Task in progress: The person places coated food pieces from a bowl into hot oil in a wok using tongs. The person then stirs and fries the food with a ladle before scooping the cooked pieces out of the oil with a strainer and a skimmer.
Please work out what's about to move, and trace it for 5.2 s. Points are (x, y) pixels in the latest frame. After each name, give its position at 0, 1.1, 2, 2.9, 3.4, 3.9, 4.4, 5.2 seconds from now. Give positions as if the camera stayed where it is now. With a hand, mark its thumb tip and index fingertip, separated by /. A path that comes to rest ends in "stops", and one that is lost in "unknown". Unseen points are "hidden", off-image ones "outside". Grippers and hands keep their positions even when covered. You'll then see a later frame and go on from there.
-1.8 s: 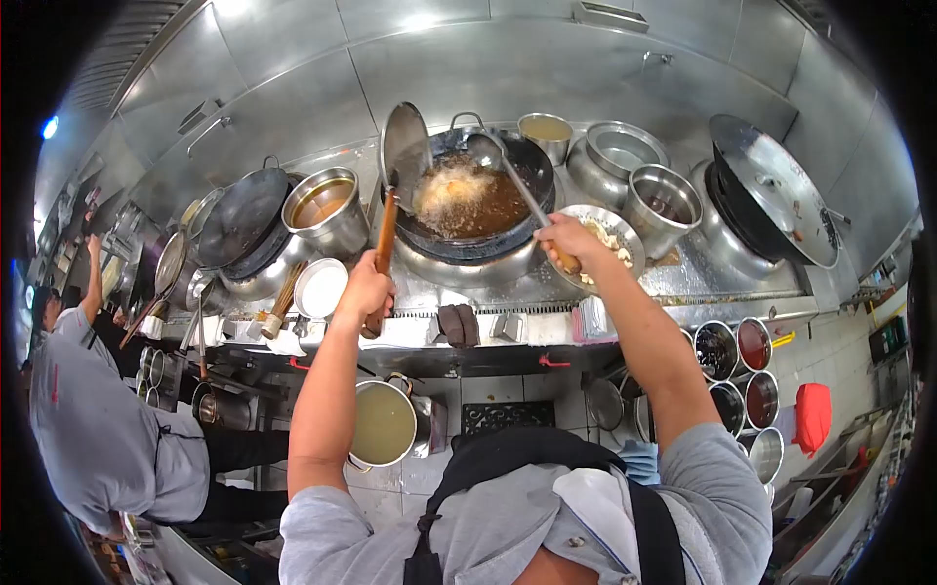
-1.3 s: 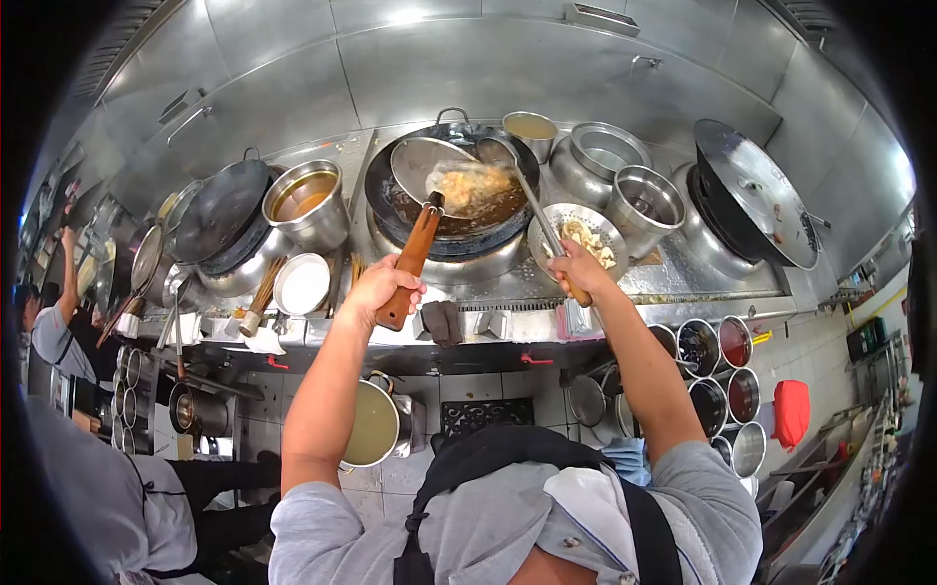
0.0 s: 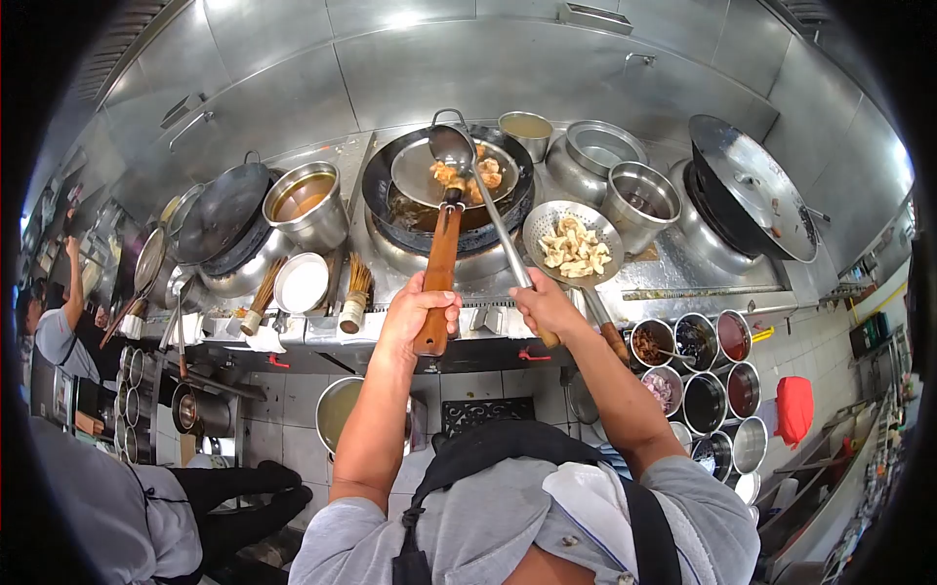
mesh strainer with wooden handle: (452, 190) (433, 199) (390, 150) (605, 130) (667, 201) stops
long steel ladle: (488, 202) (496, 180) (643, 226) (745, 289) (753, 280) (779, 269) (682, 268) outside
perforated steel skimmer: (577, 252) (577, 252) (577, 252) (577, 252) (577, 252) (581, 256) (545, 240) outside
pale food strips: (574, 249) (574, 249) (574, 249) (574, 249) (574, 249) (580, 245) (564, 209) outside
golden fried food chunks: (468, 173) (452, 179) (443, 183) stops
left hand: (450, 296)/(444, 279) (437, 305)/(432, 283) (385, 262)/(378, 235) (608, 207)/(608, 202) (661, 294)/(649, 285) (607, 298)/(607, 304) (577, 378)/(573, 341) outside
right hand: (514, 292)/(514, 279) (518, 277)/(520, 262) (639, 336)/(639, 315) (718, 378)/(722, 361) (727, 365)/(733, 351) (749, 368)/(754, 352) (684, 343)/(678, 319) outside/(373, 584)

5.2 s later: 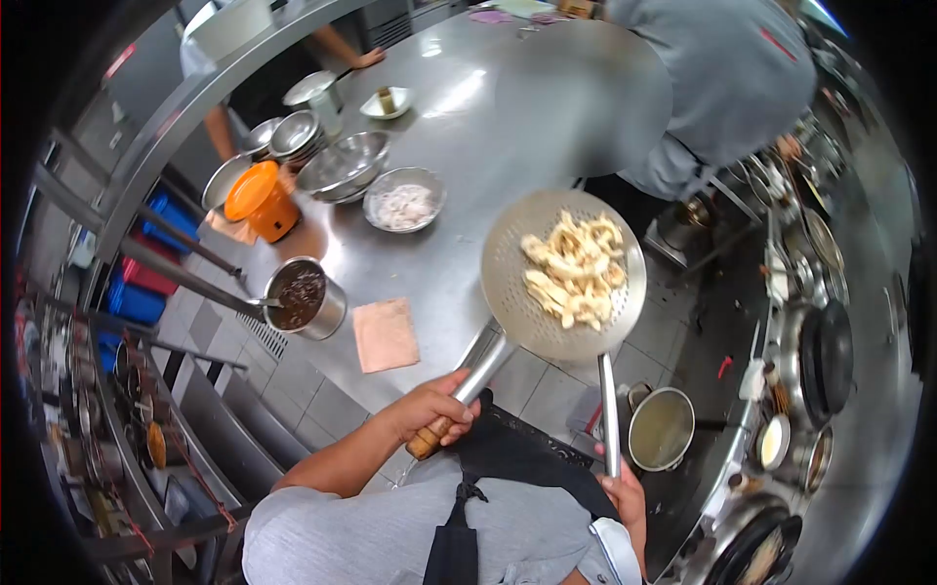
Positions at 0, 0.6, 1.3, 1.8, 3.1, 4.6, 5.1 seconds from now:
mesh strainer with wooden handle: outside outside outside outside outside (780, 557) (766, 581)
long steel ladle: (608, 388) (417, 141) (570, 238) (701, 577) outside outside outside
perforated steel skimmer: (553, 287) (292, 130) (474, 163) (700, 512) outside stops
pale food strips: (574, 269) (300, 119) (370, 143) hidden hidden hidden hidden
golden fried food chunks: (759, 563) (759, 563) (759, 563) (759, 563) (759, 563) (751, 578) outside
left hand: (468, 419)/(488, 383) (287, 246)/(280, 221) (426, 311)/(423, 284) (640, 519)/(649, 509) outside (757, 562)/(762, 557) outside/(746, 582)
right hand: (602, 482)/(600, 446) (452, 235)/(453, 211) (566, 375)/(575, 355) (594, 583)/(608, 581) outside outside outside

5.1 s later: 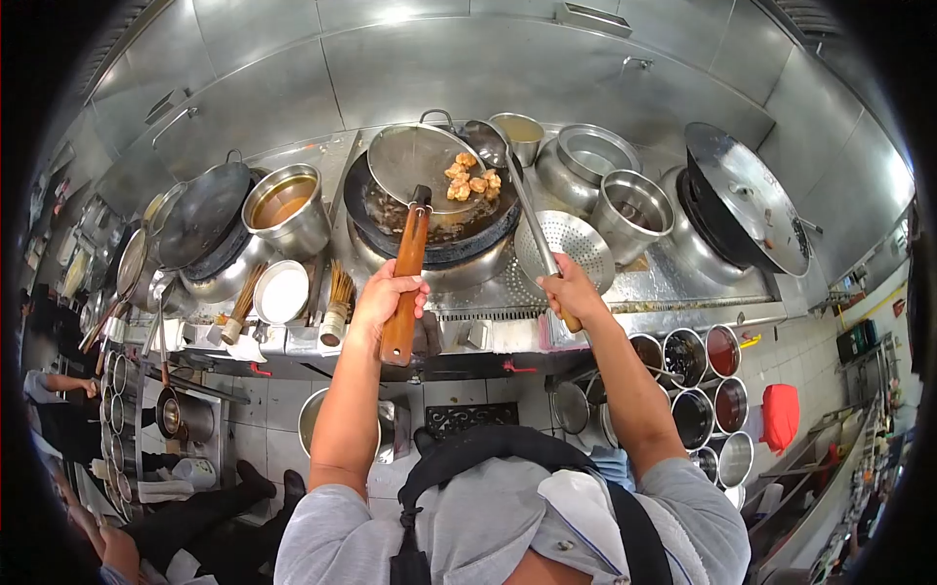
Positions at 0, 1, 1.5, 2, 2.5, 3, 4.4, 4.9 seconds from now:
mesh strainer with wooden handle: (422, 190) (426, 206) (408, 201) (423, 204) (418, 210) (436, 215) (443, 189) (387, 138)
long steel ladle: (523, 197) (484, 216) (529, 215) (491, 230) (517, 211) (482, 231) (553, 217) (580, 199)
golden fried food chunks: (471, 178) (464, 182) (435, 188) (411, 181) (445, 195) (473, 178) (489, 193) (458, 205)
left hand: (419, 278)/(416, 267) (424, 303)/(422, 284) (412, 303)/(407, 285) (419, 309)/(416, 288) (416, 317)/(412, 297) (430, 327)/(428, 305) (431, 323)/(425, 287) (380, 272)/(374, 238)
right hand: (539, 282)/(541, 262) (511, 307)/(510, 282) (588, 341)/(593, 297) (546, 325)/(538, 296) (567, 342)/(567, 297) (526, 332)/(526, 293) (576, 348)/(582, 306) (593, 342)/(604, 299)

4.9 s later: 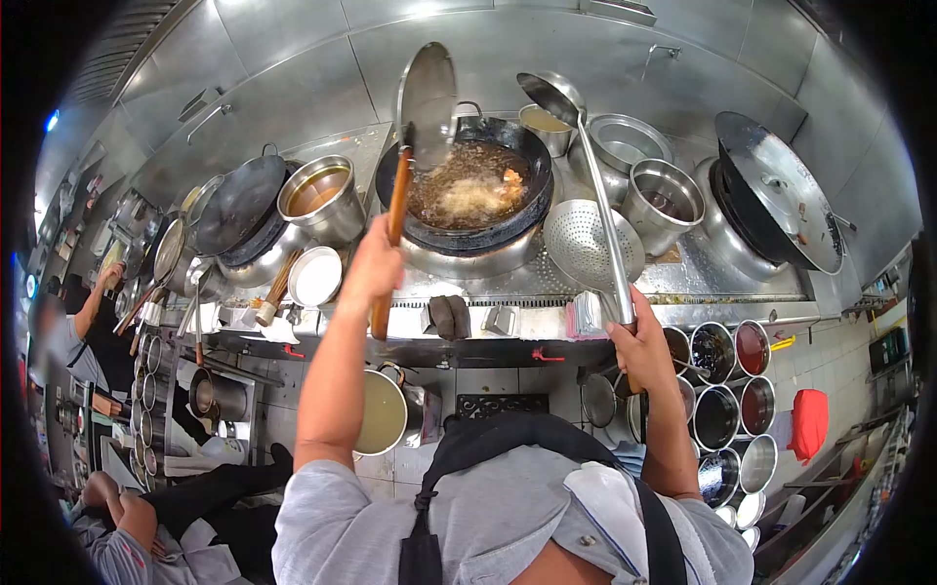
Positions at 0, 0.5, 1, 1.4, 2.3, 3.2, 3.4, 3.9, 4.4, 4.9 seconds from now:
mesh strainer with wooden handle: (414, 129) (403, 176) (432, 194) (428, 189) (439, 191) (444, 164) (470, 172) (478, 181) (461, 181) (435, 181)
long steel ladle: (597, 183) (570, 199) (591, 210) (575, 221) (527, 211) (582, 218) (583, 218) (590, 219) (572, 225) (529, 231)
golden fried food chunks: (480, 195) (480, 195) (499, 185) (482, 177) (481, 181) (499, 175) (525, 177) (537, 179) (525, 188) (492, 199)
left hand: (403, 254)/(399, 222) (387, 260)/(386, 240) (407, 293)/(408, 274) (408, 298)/(407, 276) (421, 297)/(419, 276) (421, 251)/(419, 232) (443, 248)/(441, 233) (444, 274)/(445, 256) (433, 295)/(430, 268) (418, 296)/(414, 267)
right hand: (610, 326)/(624, 284) (593, 336)/(602, 293) (606, 344)/(616, 304) (599, 345)/(604, 304) (563, 313)/(563, 278) (590, 309)/(597, 278) (594, 314)/(599, 282) (595, 314)/(603, 284) (591, 330)/(594, 297) (559, 314)/(558, 293)

